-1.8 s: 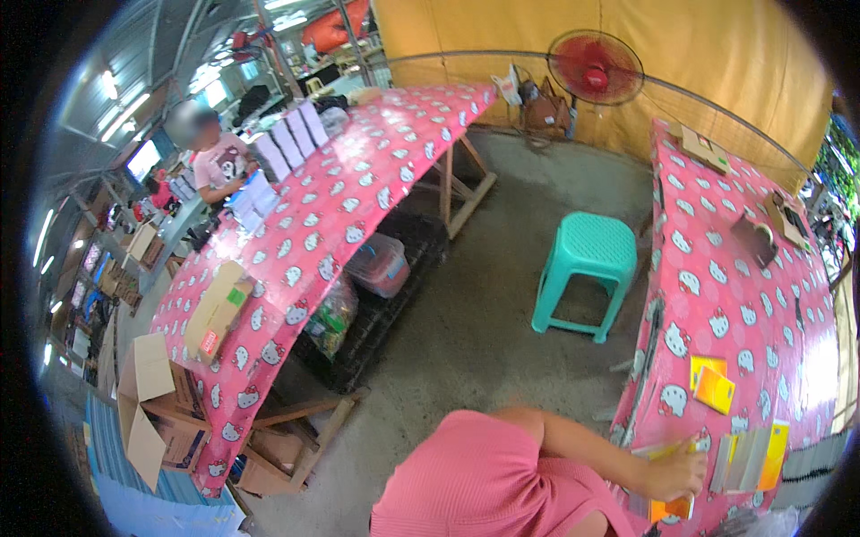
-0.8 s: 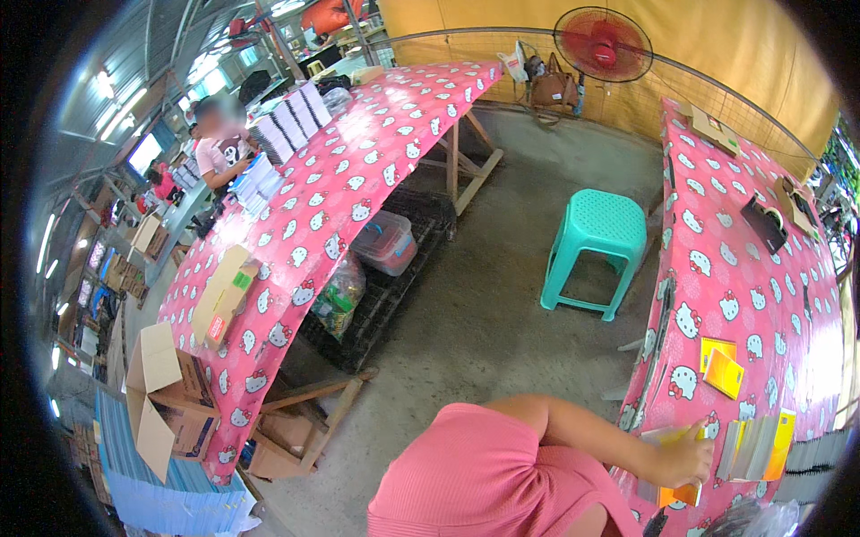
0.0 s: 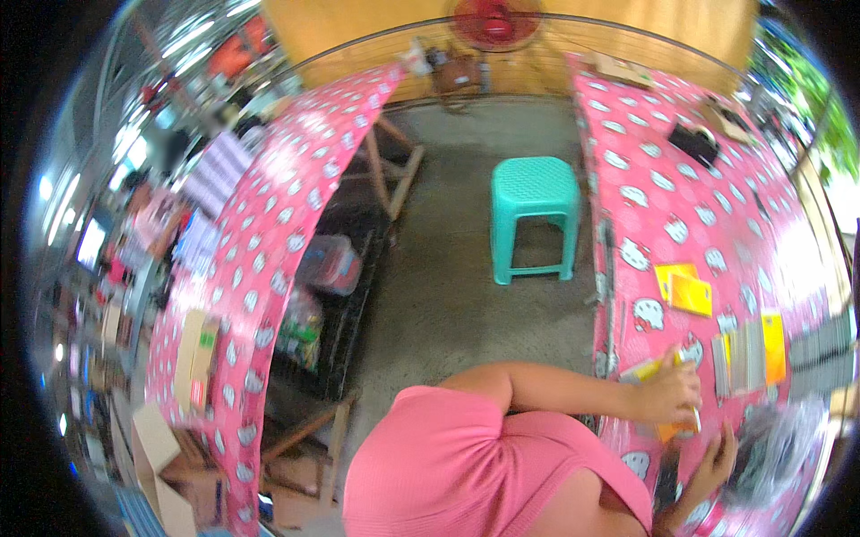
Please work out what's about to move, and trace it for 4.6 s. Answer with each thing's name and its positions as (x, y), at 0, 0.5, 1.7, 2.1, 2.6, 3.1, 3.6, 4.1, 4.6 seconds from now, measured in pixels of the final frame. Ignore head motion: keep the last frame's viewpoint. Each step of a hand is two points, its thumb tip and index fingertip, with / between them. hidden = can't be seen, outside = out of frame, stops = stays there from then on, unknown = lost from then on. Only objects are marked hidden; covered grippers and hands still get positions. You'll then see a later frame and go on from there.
black spiral coil: hidden hidden hidden (694, 434) (693, 430) (690, 417) (694, 424) (684, 405) (686, 397)
left hand: (690, 420)/(692, 409) (682, 415)/(687, 405) (672, 392)/(681, 383) (678, 405)/(689, 397) (677, 408)/(690, 400) (675, 406)/(690, 397) (672, 409)/(686, 397) (676, 407)/(692, 393) (677, 397)/(699, 383)
right hand: (716, 434)/(723, 429) (695, 428)/(699, 425) (685, 414)/(691, 406) (681, 434)/(689, 422) (689, 426)/(699, 423) (688, 420)/(697, 420) (703, 435)/(706, 434) (676, 430)/(686, 420) (674, 420)/(685, 414)

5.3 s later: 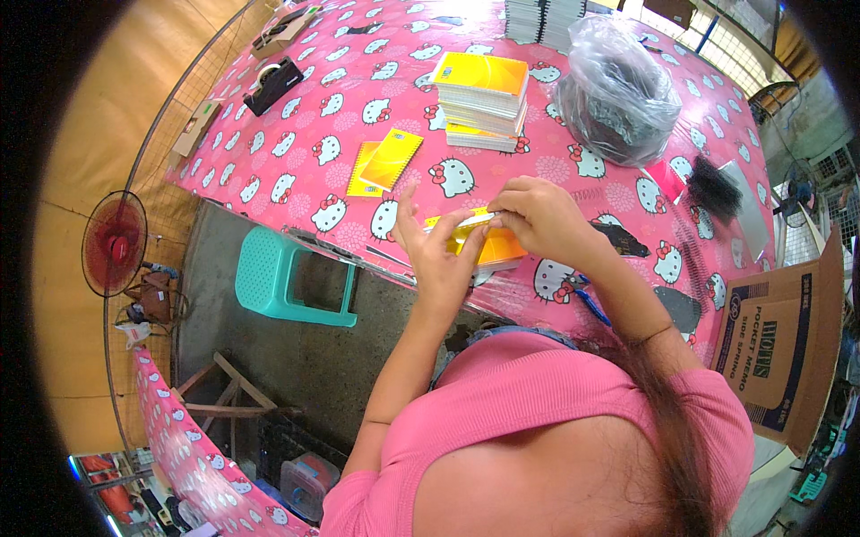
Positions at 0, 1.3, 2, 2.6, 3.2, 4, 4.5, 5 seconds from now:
yellow pocket notebook: (469, 230) (472, 229) (479, 232) (478, 233) (472, 235) (476, 238) (478, 206) (438, 216)
black spiral coil: (489, 217) (491, 213) (507, 221) (485, 224) (474, 217) (469, 214) (485, 192) (447, 208)
blue-handled cutting pliers: (582, 291) (582, 291) (582, 291) (582, 291) (582, 291) (582, 291) (586, 284) (472, 268)
left hand: (481, 230)/(465, 213) (483, 226)/(466, 214) (487, 234)/(466, 221) (492, 232)/(471, 218) (483, 230)/(453, 207) (454, 230)/(445, 209) (462, 218)/(448, 207) (431, 254)/(423, 246)
right hand: (501, 218)/(496, 210) (503, 222)/(501, 209) (535, 204)/(538, 200) (503, 251)/(508, 228) (492, 247)/(497, 227) (484, 234)/(481, 203) (587, 294)/(596, 264) (480, 282)/(483, 239)

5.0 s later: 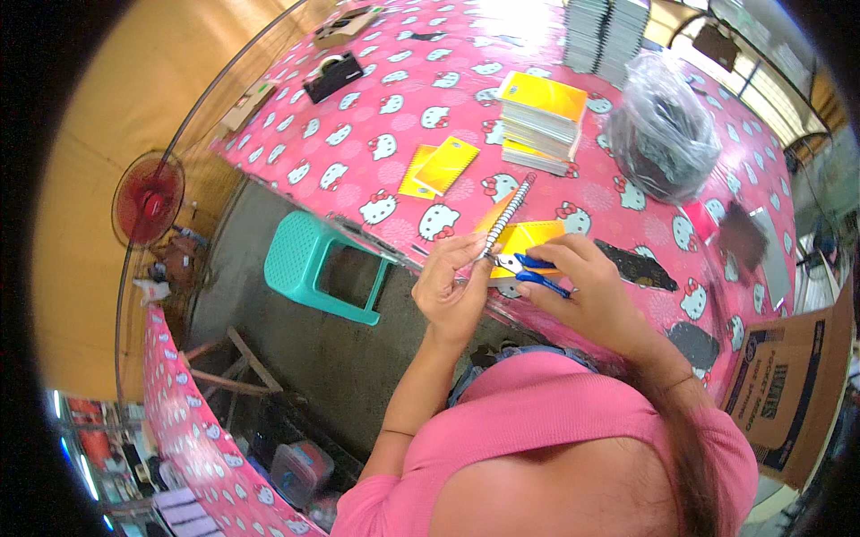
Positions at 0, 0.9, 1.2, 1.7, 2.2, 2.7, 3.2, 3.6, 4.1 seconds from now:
yellow pocket notebook: (497, 222) (390, 430) (378, 481) (369, 516) (368, 511) (373, 516) (375, 518) stops
black spiral coil: (507, 215) (388, 413) (371, 466) (362, 504) (360, 499) (362, 504) (366, 507) (369, 512) (366, 514)
blue-handled cutting pliers: (529, 270) (405, 402) (357, 475) (322, 499) (320, 489) (330, 489) (341, 488) (354, 486) (356, 480)
left hand: (484, 256)/(479, 247) (363, 408)/(346, 393) (335, 464)/(328, 451) (326, 507)/(318, 497) (325, 499)/(317, 488) (329, 505)/(322, 494) (333, 508)/(326, 498) (336, 514)/(330, 505) (344, 521)/(328, 507)
right hand: (529, 287)/(536, 248) (412, 400)/(398, 385) (380, 476)/(366, 465) (336, 496)/(327, 483) (341, 491)/(319, 468) (352, 491)/(328, 471) (359, 488)/(340, 473) (373, 485)/(355, 471) (372, 483)/(357, 464)

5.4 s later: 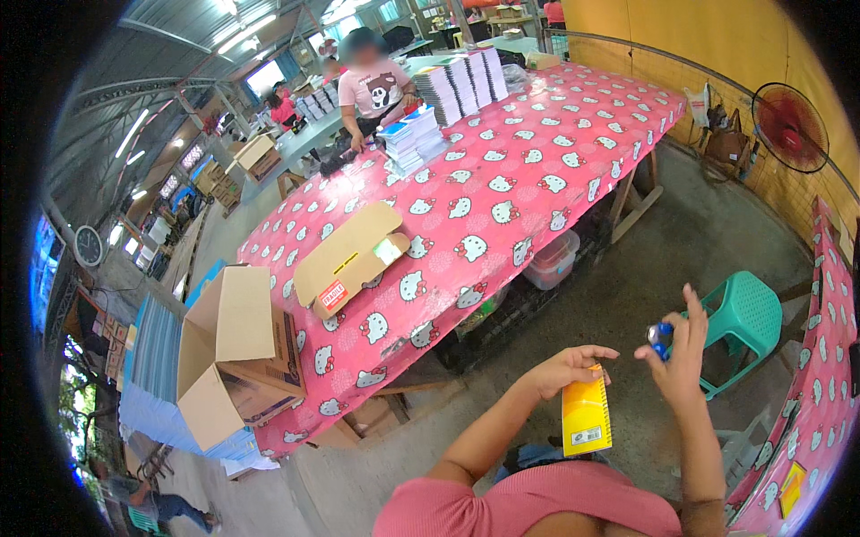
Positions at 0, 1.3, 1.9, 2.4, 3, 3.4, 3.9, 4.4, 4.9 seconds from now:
yellow pocket notebook: (586, 413) (598, 405) (574, 397) (613, 401) (626, 409) (630, 414) (625, 417) (592, 420) (589, 408)
blue-handled cutting pliers: (660, 340) (695, 302) (659, 235) (647, 355) (646, 358) (647, 361) (646, 356) (640, 386) (642, 409)
left hand: (601, 375)/(618, 355) (611, 367)/(624, 351) (594, 357)/(604, 338) (605, 365)/(619, 338) (608, 367)/(622, 341) (610, 370)/(621, 347) (606, 368)/(611, 345) (608, 375)/(610, 355) (605, 378)/(607, 363)
right hand: (637, 349)/(674, 315) (671, 316)/(694, 282) (651, 245)/(668, 218) (643, 374)/(655, 338) (642, 377)/(655, 343) (644, 383)/(663, 350) (646, 370)/(664, 337) (629, 386)/(651, 397) (631, 418)/(646, 406)

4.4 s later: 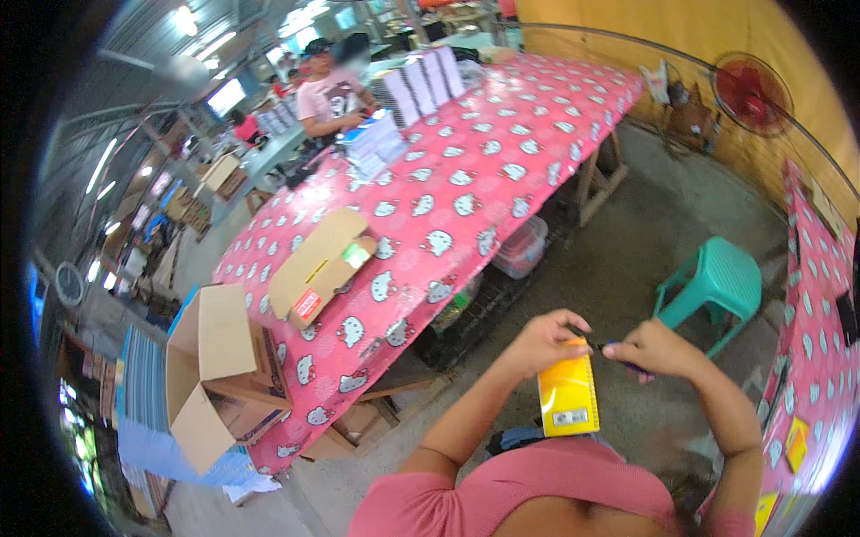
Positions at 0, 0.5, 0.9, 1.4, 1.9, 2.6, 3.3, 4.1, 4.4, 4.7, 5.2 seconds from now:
yellow pocket notebook: (567, 389) (568, 382) (612, 381) (694, 420) (739, 464) (810, 448) (795, 424) (808, 443) stops
black spiral coil: (593, 387) (593, 380) (627, 382) (696, 421) (736, 458) hidden hidden hidden hidden hidden hidden
blue-handled cutting pliers: (618, 356) (627, 381) (697, 442) (701, 515) outside stops
left hand: (584, 349)/(585, 329) (584, 353)/(585, 338) (624, 364)/(626, 350) (692, 404)/(697, 389) (734, 434)/(738, 420) (726, 415)/(725, 411) (685, 409)/(682, 402) (727, 456)/(729, 459) (725, 469)/(727, 471) (729, 478)/(731, 478) (725, 463)/(735, 466)
right hand: (607, 357)/(632, 366) (617, 391)/(632, 378) (687, 447)/(700, 436) outside unknown

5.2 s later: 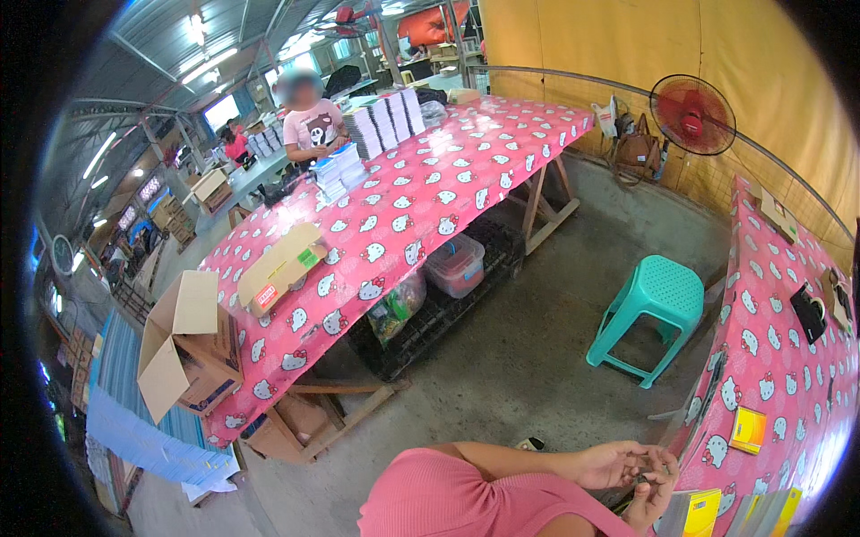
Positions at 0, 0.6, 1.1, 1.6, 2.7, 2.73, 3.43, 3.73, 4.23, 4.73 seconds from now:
left hand: (642, 449)/(656, 454) (637, 453)/(651, 456) (616, 378)/(624, 369) (594, 412)/(599, 410) (600, 458)/(596, 459) (601, 467)/(597, 467) (587, 516)/(585, 509) (562, 513)/(562, 507) (683, 456)/(680, 450) (703, 470)/(691, 484)
right hand: (646, 483)/(647, 477) (623, 488)/(638, 472) (625, 481)/(631, 475) (617, 481)/(626, 477) (619, 486)/(629, 482) (620, 489)/(630, 483) outside outside unknown

